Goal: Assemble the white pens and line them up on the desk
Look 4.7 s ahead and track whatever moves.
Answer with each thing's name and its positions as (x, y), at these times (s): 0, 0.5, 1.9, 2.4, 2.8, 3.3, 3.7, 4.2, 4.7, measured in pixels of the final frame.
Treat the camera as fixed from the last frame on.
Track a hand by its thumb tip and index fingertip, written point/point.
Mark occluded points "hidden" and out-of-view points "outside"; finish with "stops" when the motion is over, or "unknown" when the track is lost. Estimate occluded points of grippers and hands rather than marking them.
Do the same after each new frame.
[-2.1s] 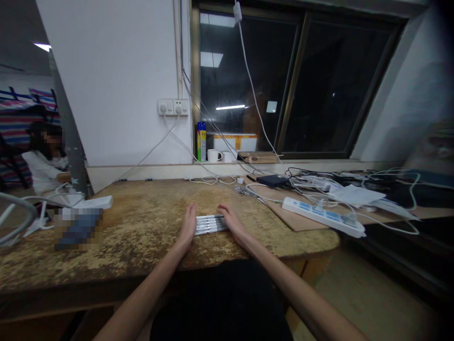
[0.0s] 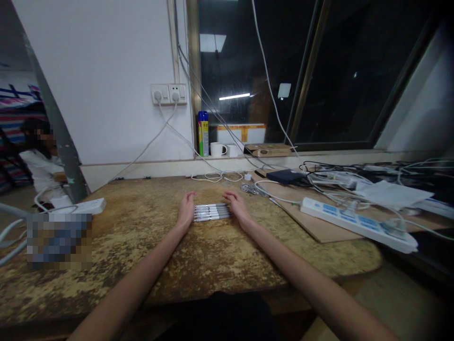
left hand: (192, 195)/(196, 194) (185, 205)/(189, 210) (186, 212)/(185, 217) (186, 212)/(185, 218) (188, 212)/(187, 217) (193, 210)/(196, 214) (209, 221)/(210, 222) (212, 218)/(211, 216) (210, 200)/(212, 200)
right hand: (229, 196)/(224, 193) (243, 202)/(236, 202) (241, 207)/(233, 210) (240, 207)/(233, 210) (237, 208)/(230, 211) (229, 219)/(228, 217) (228, 220)/(228, 219) (226, 215)/(226, 214) (221, 202)/(218, 201)

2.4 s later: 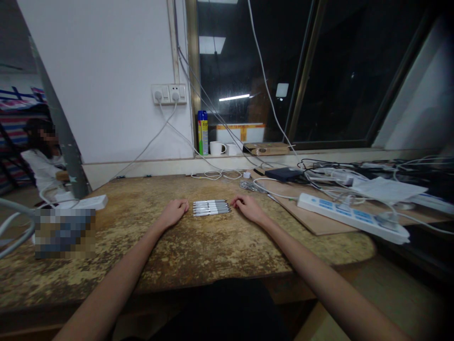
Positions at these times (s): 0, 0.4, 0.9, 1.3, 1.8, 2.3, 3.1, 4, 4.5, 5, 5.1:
left hand: (185, 208)/(185, 213) (187, 207)/(186, 213) (192, 205)/(196, 210) (207, 215)/(209, 216) (211, 212)/(210, 210) (209, 196)/(210, 195) (209, 199)/(206, 202) (208, 200)/(207, 203) (209, 198)/(211, 200) (207, 198)/(214, 196) (207, 199)/(214, 195)
right hand: (239, 203)/(231, 206) (235, 204)/(229, 207) (227, 213)/(226, 212) (226, 215)/(226, 214) (224, 210)/(225, 209) (219, 198)/(216, 197) (215, 200)/(215, 202) (213, 201)/(212, 198) (214, 197)/(213, 198) (218, 195)/(217, 193) (219, 194)/(218, 192)

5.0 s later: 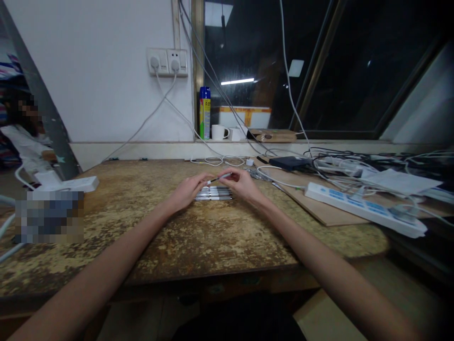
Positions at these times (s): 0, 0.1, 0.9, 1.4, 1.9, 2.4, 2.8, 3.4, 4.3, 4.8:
white pen with grey grip: (209, 182) (209, 181) (202, 176) (196, 179) (197, 178) (195, 176) (198, 176) (202, 178) stops
left hand: (209, 183)/(215, 181) (209, 184)/(216, 180) (206, 179)/(211, 173) (195, 183)/(202, 176) (196, 182)/(203, 177) (196, 179)/(202, 175) (200, 179)/(205, 175) (205, 180)/(209, 176) stops
right hand: (220, 180)/(219, 178) (222, 178)/(220, 177) (229, 168)/(229, 177) (231, 169)/(230, 170) (231, 170)/(229, 169) (233, 168)/(230, 173) (236, 166)/(234, 179) (233, 168)/(232, 179) (229, 172)/(225, 175) (231, 170)/(229, 168)

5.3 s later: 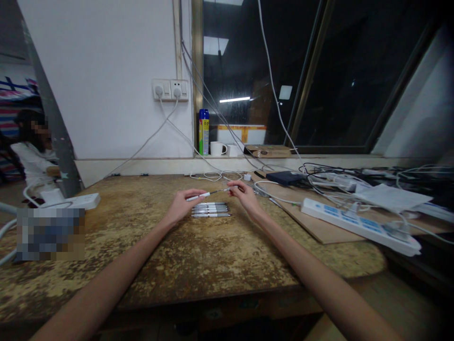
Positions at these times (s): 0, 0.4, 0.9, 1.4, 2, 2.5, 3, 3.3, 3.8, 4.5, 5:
white pen with grey grip: (202, 195) (203, 195) (203, 196) (208, 197) (209, 200) (209, 200) (209, 200) (210, 201) (212, 202) (213, 199) (238, 193)
left hand: (206, 197)/(207, 194) (206, 196)/(208, 194) (207, 197)/(208, 195) (209, 199)/(211, 198) (210, 202)/(213, 200) (210, 201)/(212, 200) (209, 201)/(212, 199) (209, 203)/(212, 201) (211, 202)/(211, 198) (217, 201)/(219, 200) (198, 189)/(204, 191)
right hand: (230, 187)/(228, 186) (230, 187)/(228, 186) (229, 188)/(227, 187) (218, 198)/(216, 195) (220, 195)/(216, 195) (219, 197)/(215, 197) (218, 195)/(214, 197) (218, 194)/(214, 198) (217, 195)/(214, 200) (216, 190)/(212, 195) (248, 171)/(244, 179)

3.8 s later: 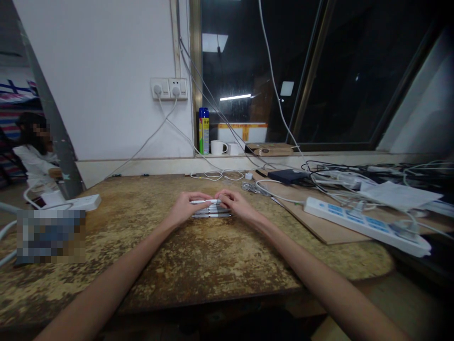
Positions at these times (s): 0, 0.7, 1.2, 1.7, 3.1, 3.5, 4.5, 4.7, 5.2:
white pen with grey grip: (212, 202) (213, 199) (239, 192) (241, 191) (243, 189) (236, 195) (213, 200) (214, 203) (215, 227)
left hand: (211, 202)/(211, 198) (218, 201)/(219, 200) (198, 189)/(204, 191) (198, 191)/(204, 195) (195, 193)/(201, 196) (200, 193)/(204, 192) (205, 195)/(202, 199) (207, 202)/(205, 204) (205, 230)/(207, 228)
right hand: (217, 195)/(215, 200) (216, 190)/(212, 195) (248, 170)/(245, 179) (254, 170)/(251, 175) (257, 169)/(250, 171) (229, 183)/(228, 182) (225, 196)/(225, 201) (224, 202)/(225, 208) (225, 232)/(224, 230)

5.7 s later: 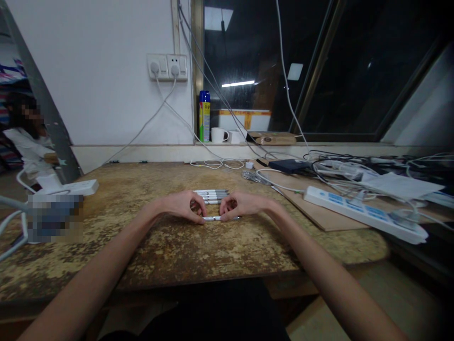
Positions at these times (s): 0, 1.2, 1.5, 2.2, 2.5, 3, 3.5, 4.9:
left hand: (204, 223)/(207, 220) (212, 194)/(212, 191) (212, 191)/(210, 192) (209, 189)/(209, 194) (209, 191)/(209, 195) (210, 191)/(207, 199) (209, 189)/(205, 203) (208, 189)/(214, 186)
right hand: (221, 219)/(221, 218) (220, 194)/(219, 198) (224, 193)/(222, 195) (216, 193)/(216, 191) (215, 193)/(215, 192) (215, 193)/(215, 193) (216, 191)/(215, 190) (220, 183)/(220, 190)

